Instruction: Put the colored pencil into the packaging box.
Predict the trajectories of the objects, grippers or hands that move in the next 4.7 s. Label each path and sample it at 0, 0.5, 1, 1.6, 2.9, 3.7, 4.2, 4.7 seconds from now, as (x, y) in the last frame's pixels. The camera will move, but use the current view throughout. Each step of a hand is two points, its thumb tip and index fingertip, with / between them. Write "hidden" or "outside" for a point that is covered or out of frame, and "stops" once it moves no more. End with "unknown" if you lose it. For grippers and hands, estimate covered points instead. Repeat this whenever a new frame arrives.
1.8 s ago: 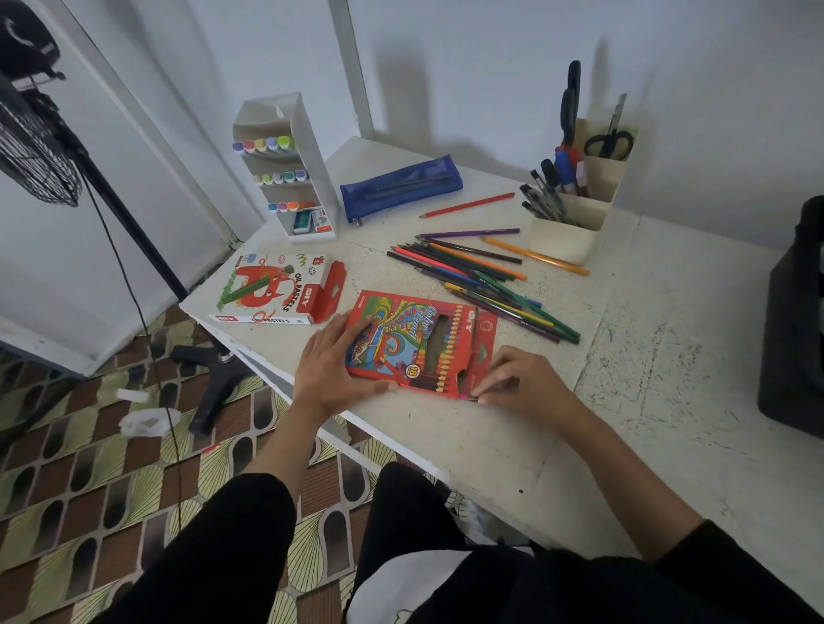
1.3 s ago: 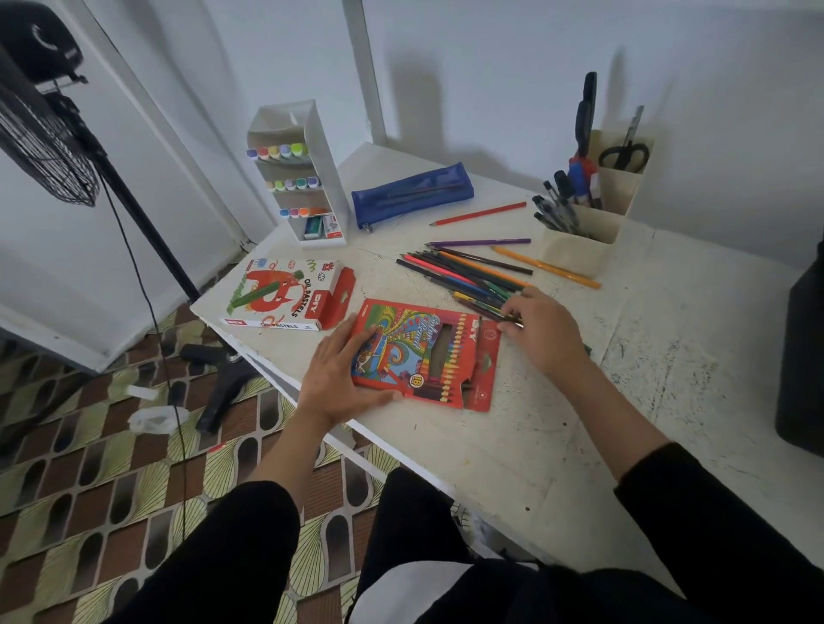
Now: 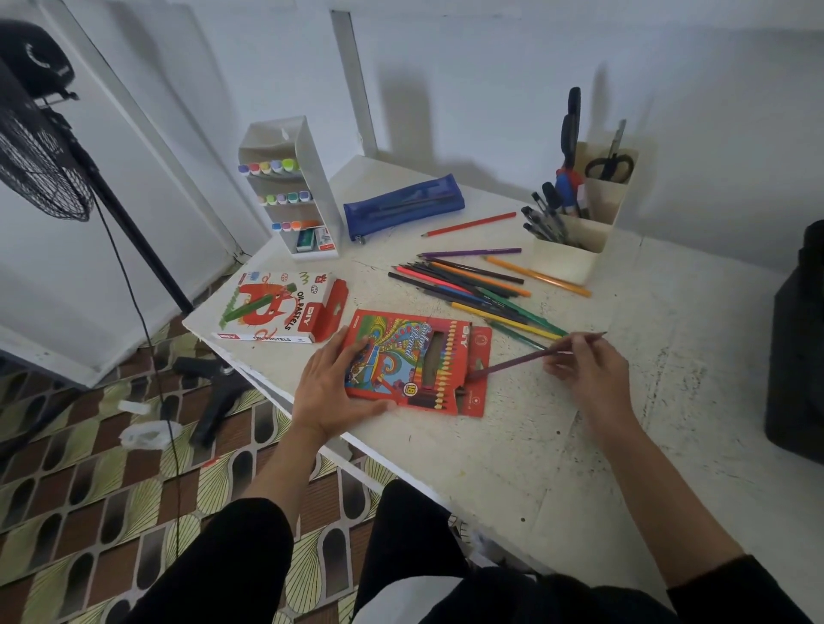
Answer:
maroon pencil: (536, 355) (478, 390) (464, 388) hidden hidden hidden hidden hidden
dark green pencil: (518, 335) (518, 335) (518, 335) (510, 336) (468, 369) hidden hidden hidden
yellow pencil: (505, 322) (505, 322) (505, 322) (505, 322) (505, 322) (484, 310) (500, 318) (568, 322)
right hand: (578, 336)/(561, 339) (472, 396)/(472, 385) (466, 385)/(457, 376) (520, 342)/(528, 345) (468, 373)/(462, 360) (495, 325)/(501, 322) (526, 321)/(528, 317) (560, 321)/(587, 280)

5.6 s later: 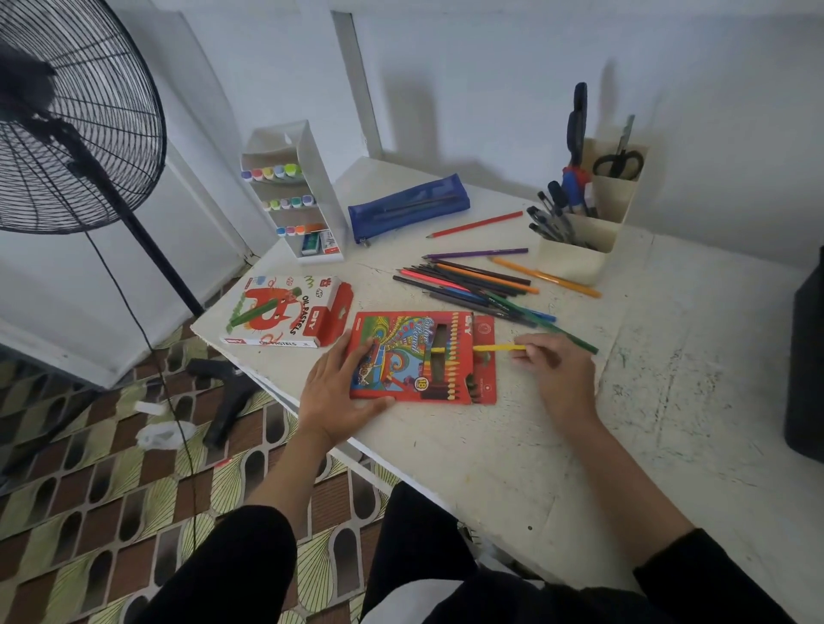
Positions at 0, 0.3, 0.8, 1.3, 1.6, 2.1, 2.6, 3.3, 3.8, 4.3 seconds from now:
yellow pencil: (489, 347) (473, 365) (477, 365) hidden hidden hidden hidden hidden hidden hidden
dark brown pencil: hidden hidden hidden hidden (441, 268) (495, 294) (532, 332) (478, 369) hidden hidden
light orange pencil: (545, 277) (545, 277) (545, 277) (545, 277) (545, 277) (545, 277) (545, 277) (545, 277) (493, 266) (468, 247)
right hand: (530, 351)/(517, 338) (484, 369)/(482, 341) (485, 361)/(481, 338) (496, 280)/(492, 279) (446, 279)/(458, 275) (481, 265)/(480, 240) (565, 313)/(590, 295) (483, 366)/(475, 359) (518, 259)/(510, 249) (488, 247)/(490, 247)

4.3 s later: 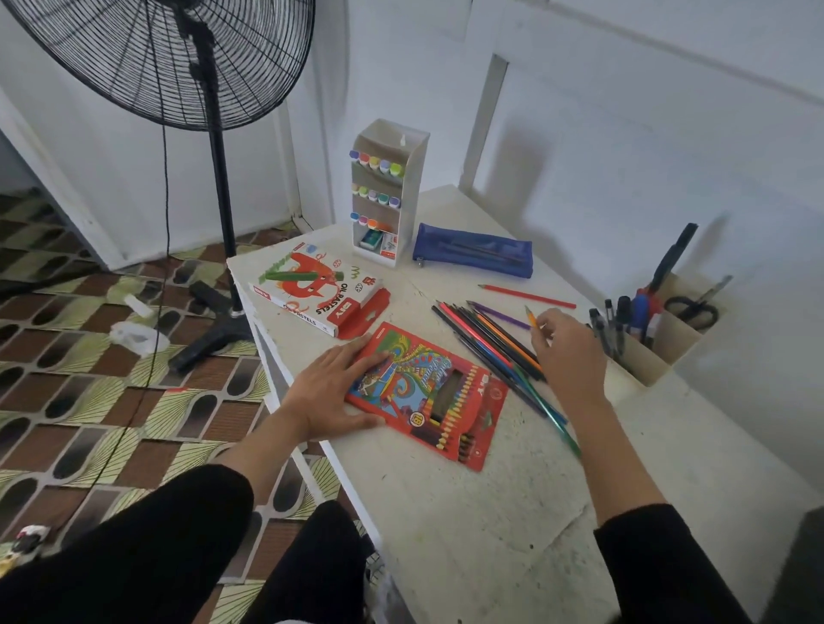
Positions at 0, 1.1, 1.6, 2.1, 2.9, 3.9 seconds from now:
light orange pencil: (536, 323) (569, 442) (491, 435) (498, 430) hidden hidden
green pencil: (548, 412) (548, 412) (548, 412) (548, 412) (596, 438) (525, 425)
right hand: (537, 324)/(538, 325) (629, 452)/(632, 451) (494, 434)/(491, 423) (501, 417)/(505, 406) (571, 412)/(594, 381) (548, 432)/(549, 419)

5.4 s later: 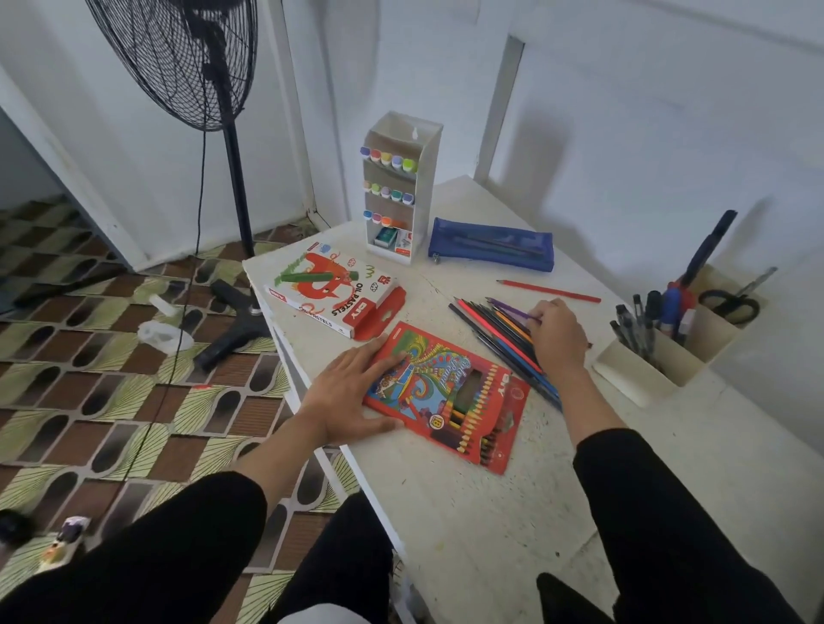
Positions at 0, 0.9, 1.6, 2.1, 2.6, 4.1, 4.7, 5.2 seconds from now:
red colored pencil box: (447, 396) (444, 394) (442, 392) (441, 394) (440, 392) (443, 392) (440, 383) (437, 381)
purple pencil: (520, 314) (594, 448) (512, 426) (501, 426) hidden hidden hidden hidden
red pencil: (550, 291) (550, 291) (550, 291) (550, 291) (550, 291) (584, 407) (532, 407) (505, 390)
left hand: (405, 417)/(403, 350) (403, 421)/(403, 348) (402, 419)/(403, 347) (400, 422)/(404, 347) (402, 423)/(402, 345) (402, 421)/(404, 347) (395, 398)/(393, 339) (390, 363)/(340, 357)
right hand: (536, 316)/(534, 318) (635, 455)/(648, 452) (503, 425)/(513, 414) (508, 421)/(506, 411) (537, 365)/(532, 350) (630, 417)/(627, 412) (566, 429)/(566, 421) (502, 397)/(502, 390)

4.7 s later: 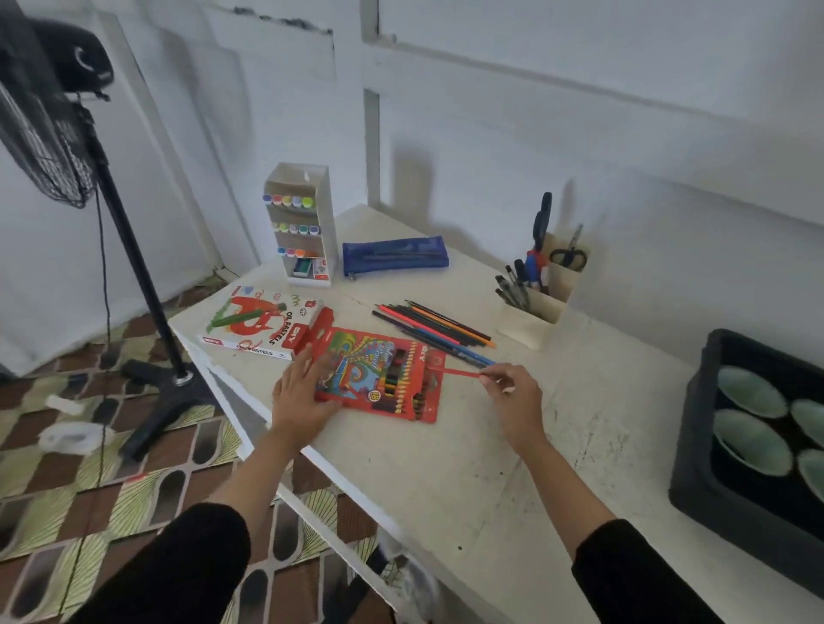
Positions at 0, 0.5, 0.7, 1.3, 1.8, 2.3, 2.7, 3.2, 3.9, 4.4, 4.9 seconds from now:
red colored pencil box: (380, 374) (378, 375) (382, 373) (386, 372) (386, 372) (389, 367) (387, 364) (386, 364) (386, 364) (391, 362) (385, 366)
red pencil: (457, 372) (438, 365) (438, 368) hidden hidden hidden hidden hidden hidden hidden hidden
gray pencil: (440, 346) (440, 346) (440, 346) (440, 346) (453, 346) (470, 337) (486, 332) (471, 335) (443, 367) hidden hidden
left hand: (345, 396)/(331, 351) (334, 371)/(288, 378) (334, 370)/(299, 367) (346, 371)/(321, 350) (358, 373)/(318, 351) (363, 362)/(323, 346) (358, 363)/(320, 343) (354, 361)/(312, 349) (353, 360)/(315, 346) (356, 356)/(314, 346) (349, 363)/(307, 351)
right hand: (484, 378)/(482, 372) (433, 371)/(431, 366) (422, 375)/(425, 371) (451, 357)/(446, 346) (459, 349)/(461, 348) (463, 345)/(458, 316) (488, 319)/(469, 331) (484, 320)/(479, 325) (441, 373)/(434, 361) (446, 325)/(442, 327) (400, 324)/(401, 317)

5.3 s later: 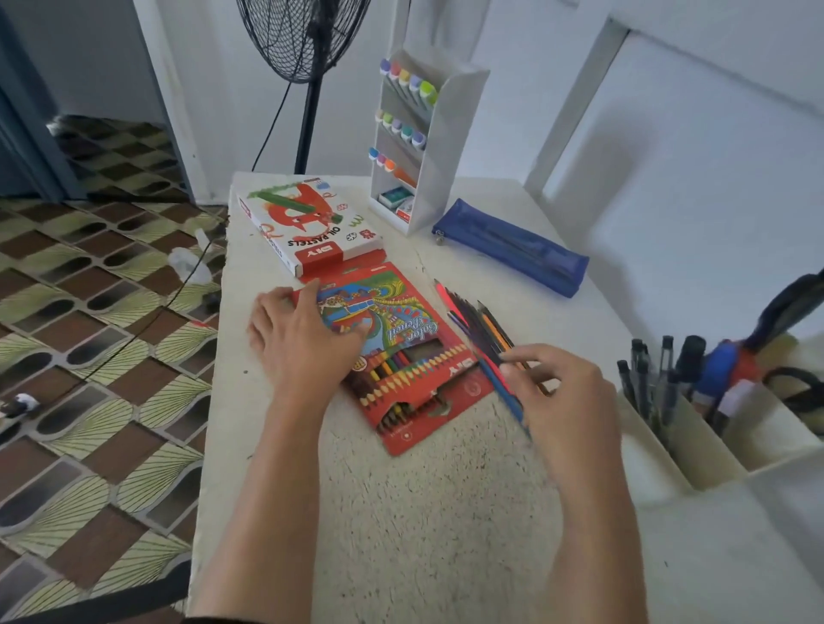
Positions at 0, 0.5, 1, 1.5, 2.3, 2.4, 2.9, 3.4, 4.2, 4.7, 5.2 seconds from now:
black pencil: (487, 350) (470, 401) (462, 415) (449, 399) stops
blue pencil: (505, 394) (505, 394) (505, 394) (505, 394) (500, 387) (501, 389) (523, 383) (576, 362) (544, 387) (486, 405) (465, 396)
left hand: (364, 318)/(311, 273) (364, 317)/(309, 274) (365, 318)/(322, 277) (365, 318)/(329, 279) (364, 319)/(332, 281) (363, 318)/(332, 281) (364, 317)/(330, 281) (364, 319)/(321, 281) (359, 318)/(322, 280) (362, 320)/(334, 278) (363, 321)/(335, 280)
right hand: (503, 360)/(496, 355) (495, 422)/(488, 407) (467, 461)/(484, 438) (449, 412)/(461, 394) (506, 400)/(512, 398) (503, 402)/(513, 401) (523, 365)/(552, 315) (627, 342)/(616, 343) (602, 396)/(586, 383) (505, 452)/(503, 422) (465, 413)/(468, 398)

